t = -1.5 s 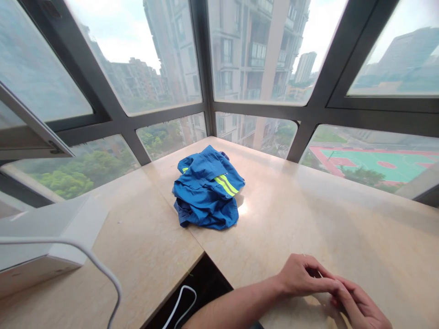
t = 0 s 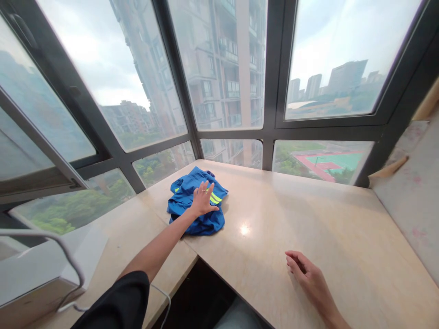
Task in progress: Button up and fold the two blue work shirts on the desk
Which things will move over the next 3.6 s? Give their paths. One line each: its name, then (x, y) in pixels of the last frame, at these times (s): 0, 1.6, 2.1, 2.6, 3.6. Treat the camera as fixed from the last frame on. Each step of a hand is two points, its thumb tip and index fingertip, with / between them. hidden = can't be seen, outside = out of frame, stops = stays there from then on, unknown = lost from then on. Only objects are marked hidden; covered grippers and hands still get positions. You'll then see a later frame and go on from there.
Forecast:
bright blue work shirt with yellow stripes: (200, 194) (320, 205) (289, 247) (280, 259) (275, 264)
left hand: (219, 208)/(214, 186) (249, 150)/(248, 146) (222, 213)/(221, 202) (201, 207)/(201, 193) (234, 207)/(237, 202)

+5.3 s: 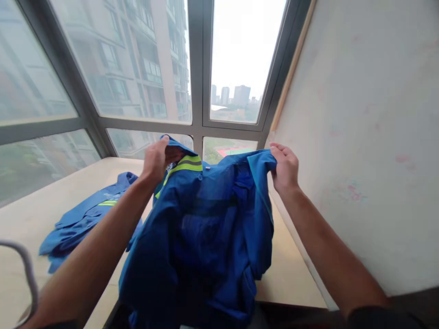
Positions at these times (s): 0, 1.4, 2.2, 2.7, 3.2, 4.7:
bright blue work shirt with yellow stripes: (206, 233) (212, 240) (216, 237) (205, 228) stops
grayish blue work shirt with yellow stripes: (89, 218) (97, 222) (69, 227) stops
left hand: (170, 141)/(176, 147) (157, 224)/(144, 221) (162, 217)/(155, 215) (134, 200)/(122, 193) (191, 210)/(187, 198) (176, 272)/(174, 254)
right hand: (266, 152)/(267, 146) (252, 201)/(255, 201) (259, 213)/(259, 213) (258, 206)/(262, 204) (255, 201)/(260, 200) (272, 245)/(257, 237)

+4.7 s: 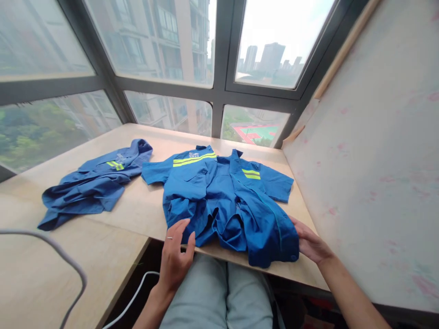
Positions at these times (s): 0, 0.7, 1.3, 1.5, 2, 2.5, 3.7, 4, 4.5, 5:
bright blue work shirt with yellow stripes: (224, 199) (225, 205) (223, 208) (223, 206) (224, 201) (228, 166) (224, 195) (223, 197) (224, 199) (220, 201)
left hand: (192, 235)/(190, 219) (135, 206)/(134, 218) (172, 241)/(162, 229) (171, 236)/(168, 229) (183, 210)/(183, 212) (194, 169)/(193, 172) (174, 237)/(165, 238) (171, 239)/(164, 239) (148, 212)/(145, 220) (141, 236)/(129, 228)

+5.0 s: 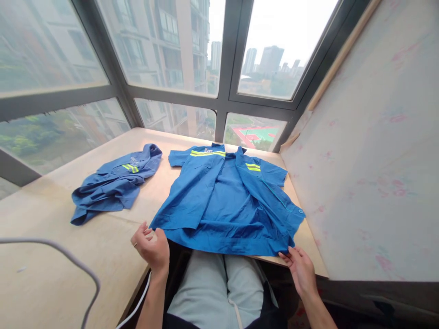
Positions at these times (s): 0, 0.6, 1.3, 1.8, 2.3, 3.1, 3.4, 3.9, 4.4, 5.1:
bright blue work shirt with yellow stripes: (226, 199) (226, 197) (228, 196) (227, 198) (226, 195) (219, 192) (220, 193) (219, 204) (220, 204) (219, 200)
left hand: (162, 228)/(151, 221) (204, 206)/(204, 203) (192, 187)/(193, 193) (207, 204)/(207, 202) (201, 203)/(202, 205) (214, 228)/(221, 228) (208, 215)/(217, 214) (216, 240)/(216, 246) (211, 218)/(204, 205) (204, 220)/(205, 206)
right hand: (286, 245)/(291, 250) (289, 240)/(289, 242) (301, 227)/(297, 225) (293, 219)/(291, 219) (299, 209)/(295, 210) (237, 236)/(231, 228) (241, 205)/(239, 197) (249, 217)/(246, 209) (231, 188)/(230, 179) (223, 152)/(223, 152)

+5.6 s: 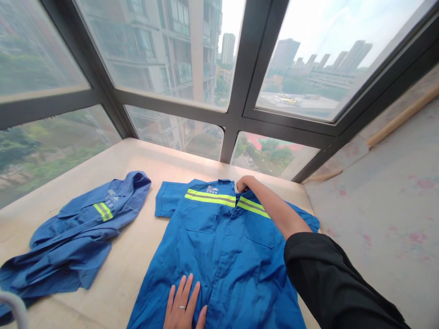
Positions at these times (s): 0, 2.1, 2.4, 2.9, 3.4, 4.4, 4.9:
bright blue work shirt with yellow stripes: hidden (223, 244) (222, 247) (237, 284) stops

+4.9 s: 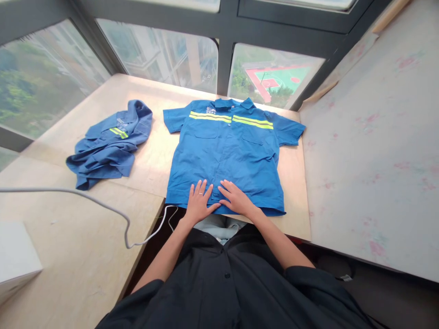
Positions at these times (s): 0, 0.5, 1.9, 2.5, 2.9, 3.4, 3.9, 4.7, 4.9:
bright blue work shirt with yellow stripes: (226, 154) (226, 154) (223, 156) (223, 157) (223, 157) (222, 159) (222, 160) stops
left hand: (218, 203)/(212, 185) (213, 204)/(211, 185) (210, 205)/(207, 202) (209, 200)/(209, 200) (211, 201)/(214, 201) (212, 187)/(215, 192) (222, 200)/(220, 205) (228, 201)/(227, 207) (226, 200)/(224, 209)
right hand: (220, 200)/(217, 188) (227, 199)/(222, 199) (236, 191)/(236, 195) (253, 186)/(252, 187) (259, 187)/(256, 184) (260, 187)/(257, 186) (256, 188)/(258, 188) (233, 191)/(232, 193) (229, 197)/(230, 192)

